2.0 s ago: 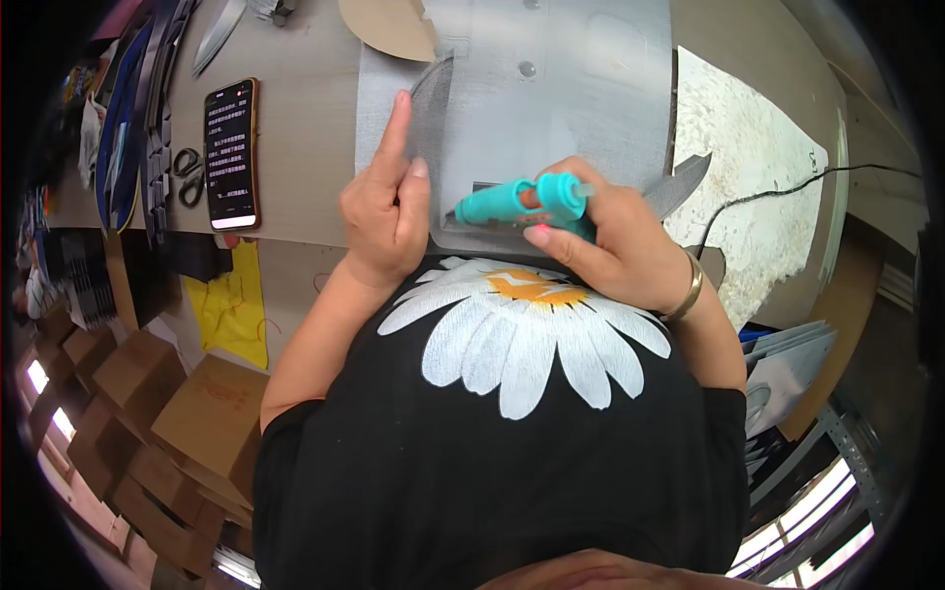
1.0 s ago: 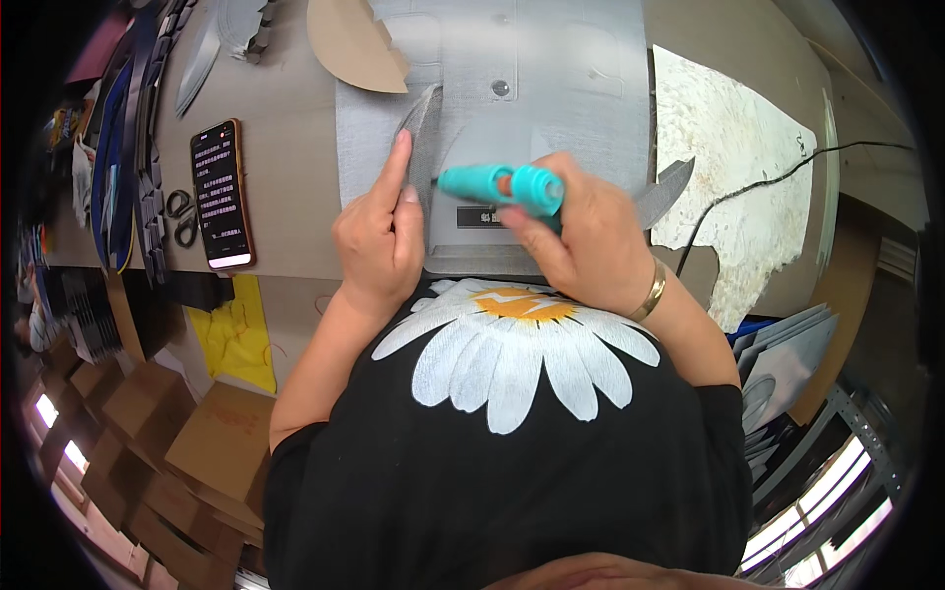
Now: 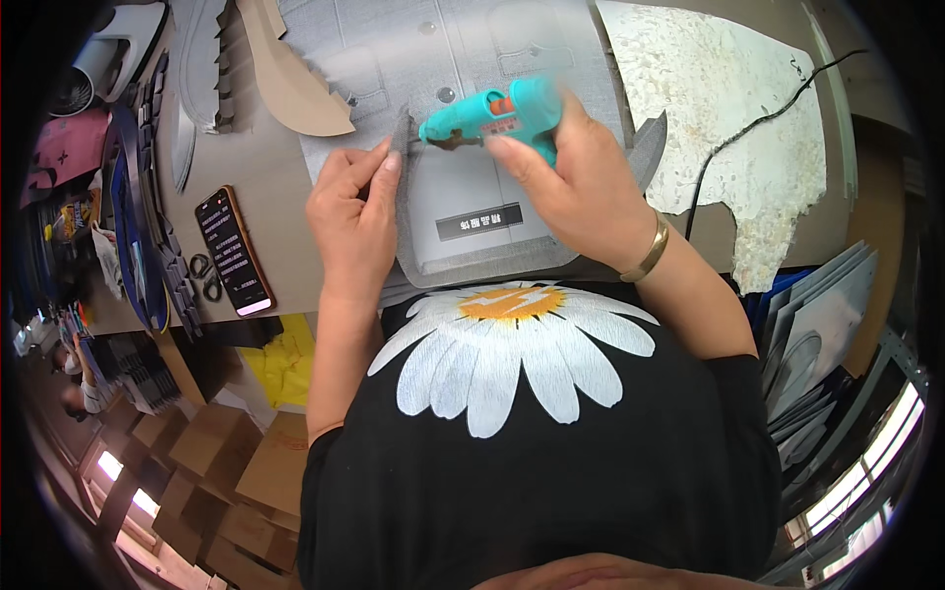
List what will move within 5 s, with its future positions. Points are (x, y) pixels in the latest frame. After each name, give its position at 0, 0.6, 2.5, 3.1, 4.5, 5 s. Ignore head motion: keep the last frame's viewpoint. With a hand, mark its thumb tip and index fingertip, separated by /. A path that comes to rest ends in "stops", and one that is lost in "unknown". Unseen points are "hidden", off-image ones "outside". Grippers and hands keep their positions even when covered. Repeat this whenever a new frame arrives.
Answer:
teal hot glue gun: (499, 115) (588, 138) (540, 95) (575, 116) (626, 221) (746, 168)
gray paper collar strip: (484, 265) (487, 264) (493, 260) (491, 258) (492, 256) (523, 256)
left hand: (393, 160)/(387, 139) (417, 156)/(412, 131) (423, 140)/(434, 115) (423, 140)/(434, 115) (424, 138)/(431, 120) (638, 166)/(598, 64)
right hand: (489, 148)/(520, 112) (583, 168)/(604, 128) (531, 132)/(562, 92) (566, 154)/(594, 112) (620, 251)/(648, 218) (742, 210)/(759, 172)

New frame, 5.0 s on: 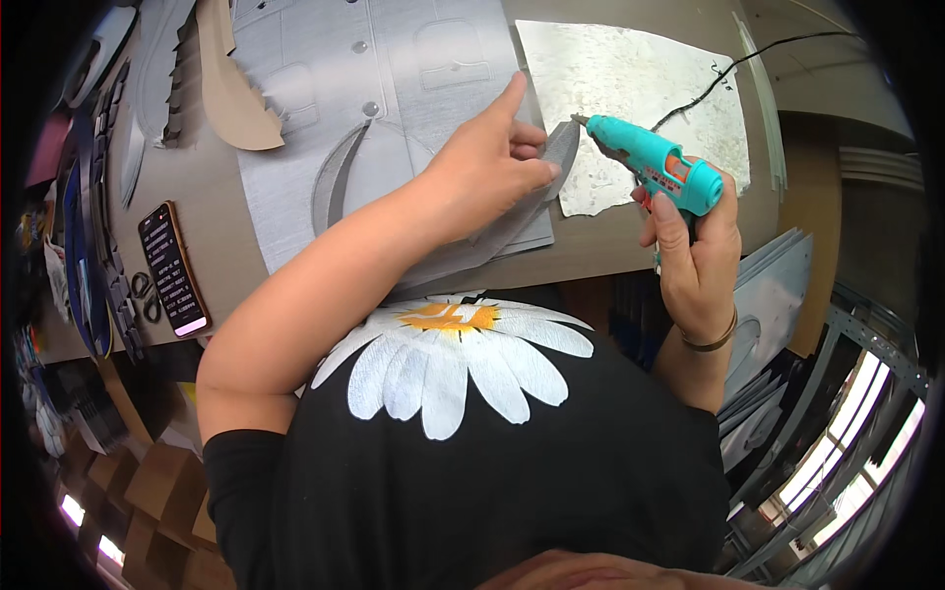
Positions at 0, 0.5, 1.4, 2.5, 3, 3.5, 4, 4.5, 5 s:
teal hot glue gun: (657, 162) (635, 172) (659, 164) stops
gray paper collar strip: (443, 265) (446, 268) (412, 267) (404, 265) (408, 267) (412, 265) stops
left hand: (550, 171)/(515, 81) (541, 170)/(504, 61) (376, 150)/(384, 82) (351, 160)/(365, 131) (355, 159)/(366, 131) (353, 152)/(364, 125) (350, 162)/(351, 124) (345, 198)/(345, 157) (359, 159)/(361, 141)
right hand: (653, 199)/(669, 163) (631, 205)/(654, 167) (672, 170)/(722, 155) (425, 159)/(415, 134) (409, 143)/(409, 138) (399, 134)/(407, 127) (404, 142)/(409, 107) (466, 218)/(451, 152) (413, 144)/(405, 130)

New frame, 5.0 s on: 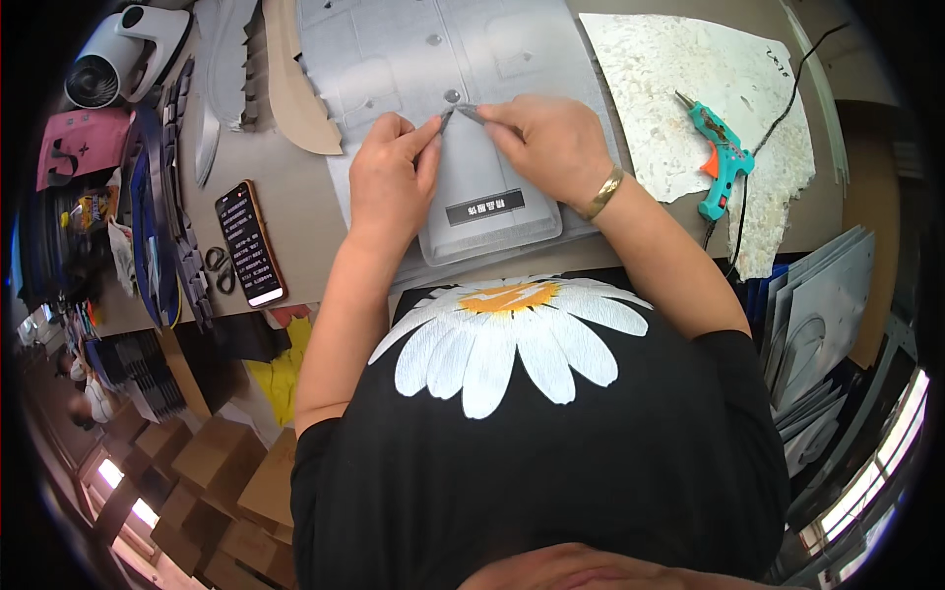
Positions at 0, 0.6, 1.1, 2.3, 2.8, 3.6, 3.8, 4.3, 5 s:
gray paper collar strip: (492, 239) (477, 228) (525, 282) hidden hidden (865, 340) (865, 340) (865, 340) hidden
gray printed paper shirt panel: (452, 97) (461, 88) (369, 81) (837, 311) (825, 301) stops
gray paper collar strip with tan back: (288, 81) (288, 81) (288, 81) (288, 81) (288, 81) (214, 103) (303, 166) (491, 234) (493, 231)
left hand: (437, 144)/(438, 128) (352, 147)/(309, 113) (256, 163)/(224, 97) (416, 98)/(419, 18) (269, 102)/(233, 76) (218, 139)/(202, 79) (284, 234)/(281, 141) (410, 259)/(388, 181) (460, 268)/(465, 212)
right hand: (489, 130)/(480, 117) (572, 161)/(599, 129) (588, 135)/(616, 95) (859, 383)/(852, 386) (885, 275)/(890, 215) (526, 142)/(463, 67) (501, 105)/(388, 8) (559, 221)/(549, 186) (728, 182)/(753, 177)

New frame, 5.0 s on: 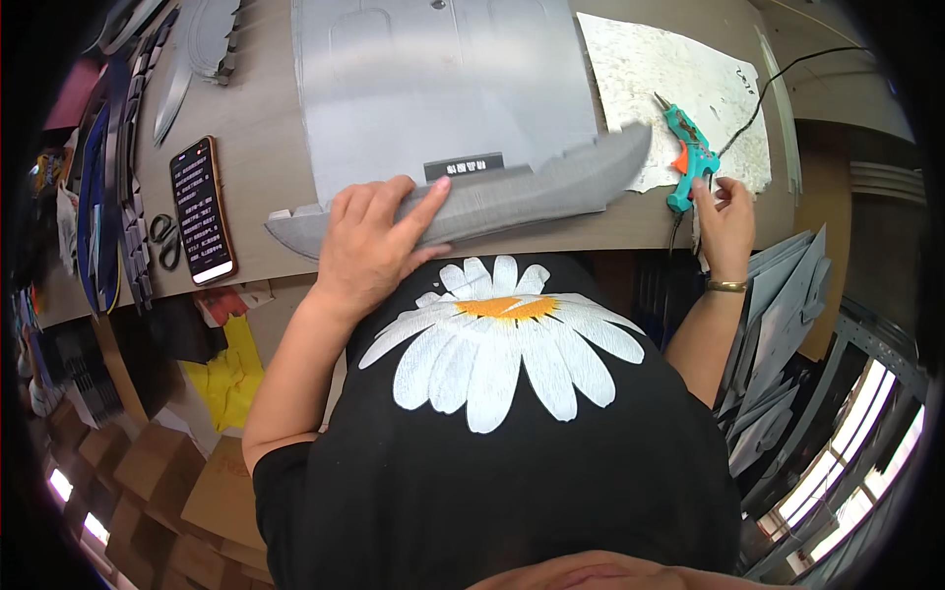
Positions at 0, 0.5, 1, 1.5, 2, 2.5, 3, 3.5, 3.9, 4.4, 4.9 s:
teal hot glue gun: (690, 150) (741, 149) (560, 174) (494, 194) (490, 192) (548, 199) (559, 208) (572, 208) (599, 209) (612, 189) (690, 113)
gray paper collar strip with tan back: (472, 206) (468, 223) (470, 224) (462, 230) (460, 229) (464, 229) (462, 230) (462, 229) (466, 228) (471, 229) (472, 241)
left hand: (430, 247)/(447, 184) (433, 262)/(444, 214) (429, 250)/(429, 218) (434, 251)/(430, 222) (434, 252)/(430, 222) (427, 252)/(427, 221) (424, 255)/(424, 220) (424, 255)/(423, 220) (422, 255)/(422, 222) (417, 259)/(422, 221) (408, 269)/(417, 235)
right hand: (694, 181)/(715, 179) (718, 176)/(722, 159) (571, 209)/(570, 168) (499, 223)/(510, 184) (492, 220)/(508, 185) (545, 225)/(560, 195) (554, 236)/(568, 202) (565, 234)/(580, 203) (591, 233)/(610, 207) (603, 216)/(618, 191) (699, 121)/(694, 123)

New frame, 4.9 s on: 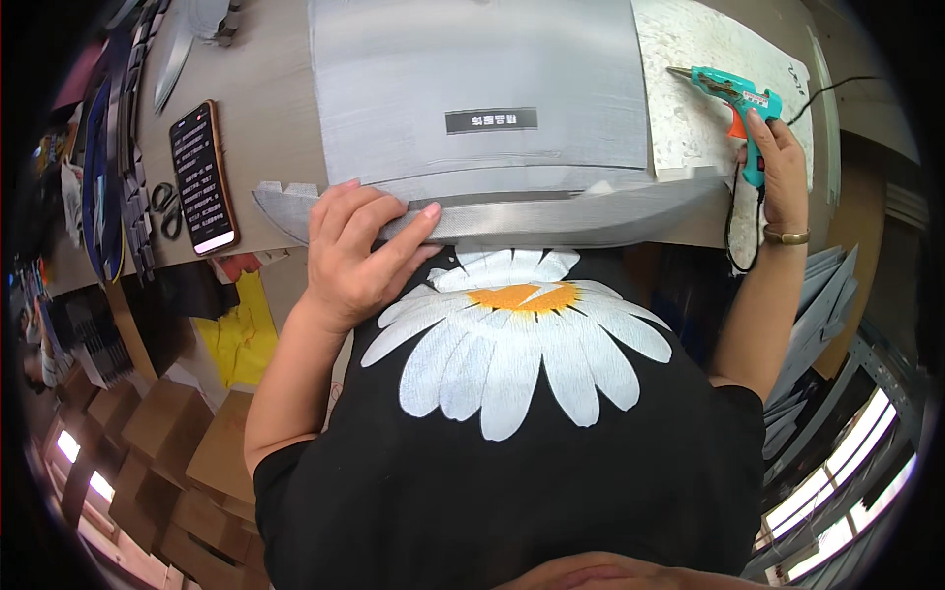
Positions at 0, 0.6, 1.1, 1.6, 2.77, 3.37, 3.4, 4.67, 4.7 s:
gray paper collar strip with tan back: (495, 218) (497, 183) (488, 192) (486, 194) (483, 194) stops
left hand: (423, 245)/(434, 211) (447, 221)/(447, 179) (431, 231)/(427, 182) (432, 233)/(426, 182) (435, 232)/(422, 184) (427, 235)/(415, 186) (427, 236)/(414, 187) (420, 237)/(409, 196) (418, 237)/(407, 196)
right hand: (748, 113)/(740, 114) (569, 208)/(556, 167) (562, 221)/(547, 170) (560, 221)/(547, 171) (557, 222)/(548, 171) (551, 221)/(545, 178) stops

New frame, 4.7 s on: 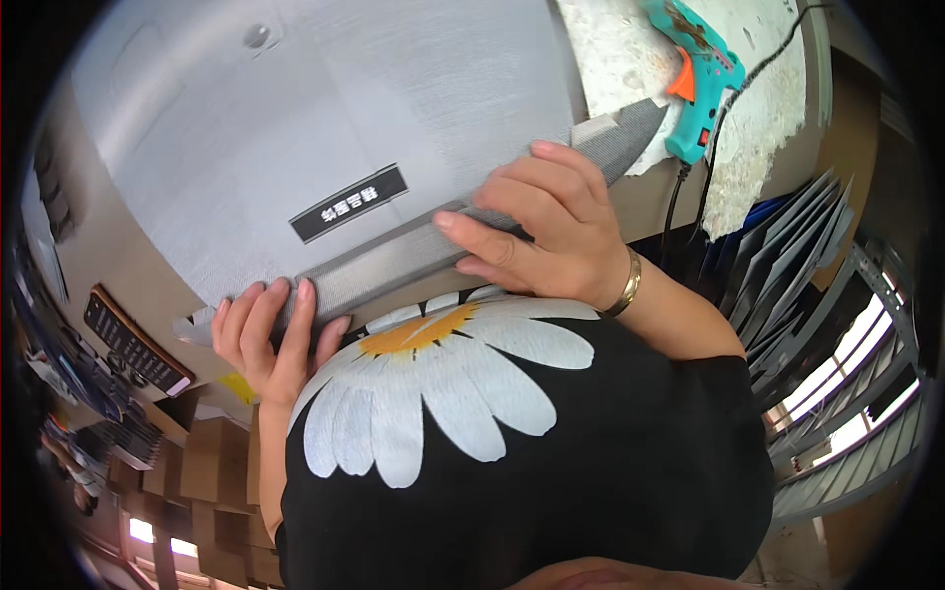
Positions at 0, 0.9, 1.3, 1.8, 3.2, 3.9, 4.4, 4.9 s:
gray paper collar strip with tan back: (376, 263) (390, 259) (397, 256) (397, 253) (388, 252) (399, 289) stops
left hand: (339, 313)/(308, 288) (342, 310)/(315, 283) (354, 308)/(313, 279) (348, 306)/(317, 279) (338, 315)/(297, 275) (355, 340)/(307, 296) (344, 332)/(328, 304) (351, 335)/(333, 302)
right hand: (472, 257)/(452, 224) (475, 250)/(459, 207) (480, 247)/(460, 201) (488, 245)/(464, 198) (482, 249)/(462, 198) (486, 280)/(471, 235) (497, 276)/(467, 244) (495, 276)/(459, 248)

